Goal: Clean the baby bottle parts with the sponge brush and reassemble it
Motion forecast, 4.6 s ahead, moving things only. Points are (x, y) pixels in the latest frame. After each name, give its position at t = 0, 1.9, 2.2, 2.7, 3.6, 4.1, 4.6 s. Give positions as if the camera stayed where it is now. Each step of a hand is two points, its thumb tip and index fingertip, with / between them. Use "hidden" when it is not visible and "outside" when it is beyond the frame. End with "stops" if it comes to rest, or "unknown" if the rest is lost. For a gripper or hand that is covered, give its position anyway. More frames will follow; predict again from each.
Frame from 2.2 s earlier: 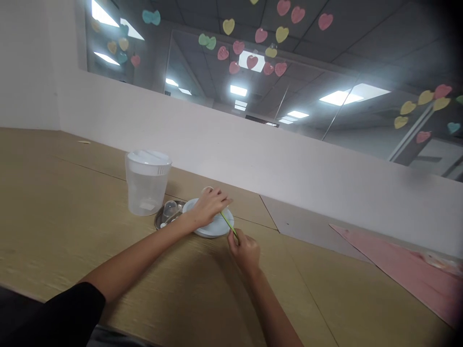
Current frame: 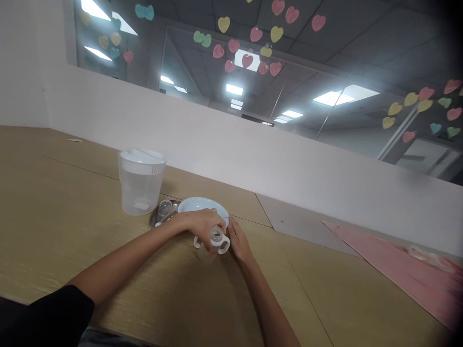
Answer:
bottle nipple with straw: (170, 213) hidden (166, 205) (196, 189) (207, 205) (210, 211) (213, 212)
left hand: (212, 252)/(222, 236) (177, 207)/(177, 202) (169, 202)/(173, 198) (198, 188)/(196, 189) (206, 207)/(206, 204) (209, 214)/(211, 210) (212, 214)/(214, 212)
right hand: (229, 224)/(227, 217) (219, 237)/(215, 229) (223, 237)/(219, 228) (233, 238)/(227, 229) (220, 251)/(214, 244) (230, 246)/(223, 236) (231, 242)/(224, 234)

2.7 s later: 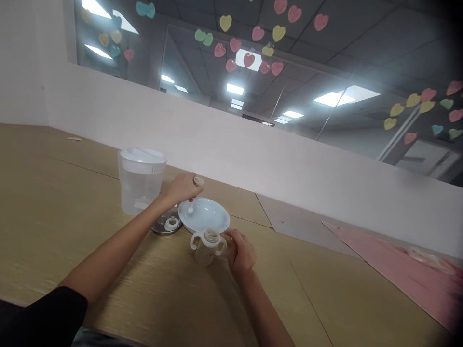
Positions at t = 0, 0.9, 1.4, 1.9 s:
bottle nipple with straw: (196, 189) (207, 205) (211, 211) (213, 212)
left hand: (198, 188)/(196, 188) (206, 207)/(206, 204) (210, 214)/(211, 210) (212, 214)/(215, 212)
right hand: (234, 239)/(227, 229) (221, 252)/(215, 246) (230, 247)/(224, 237) (232, 243)/(225, 235)

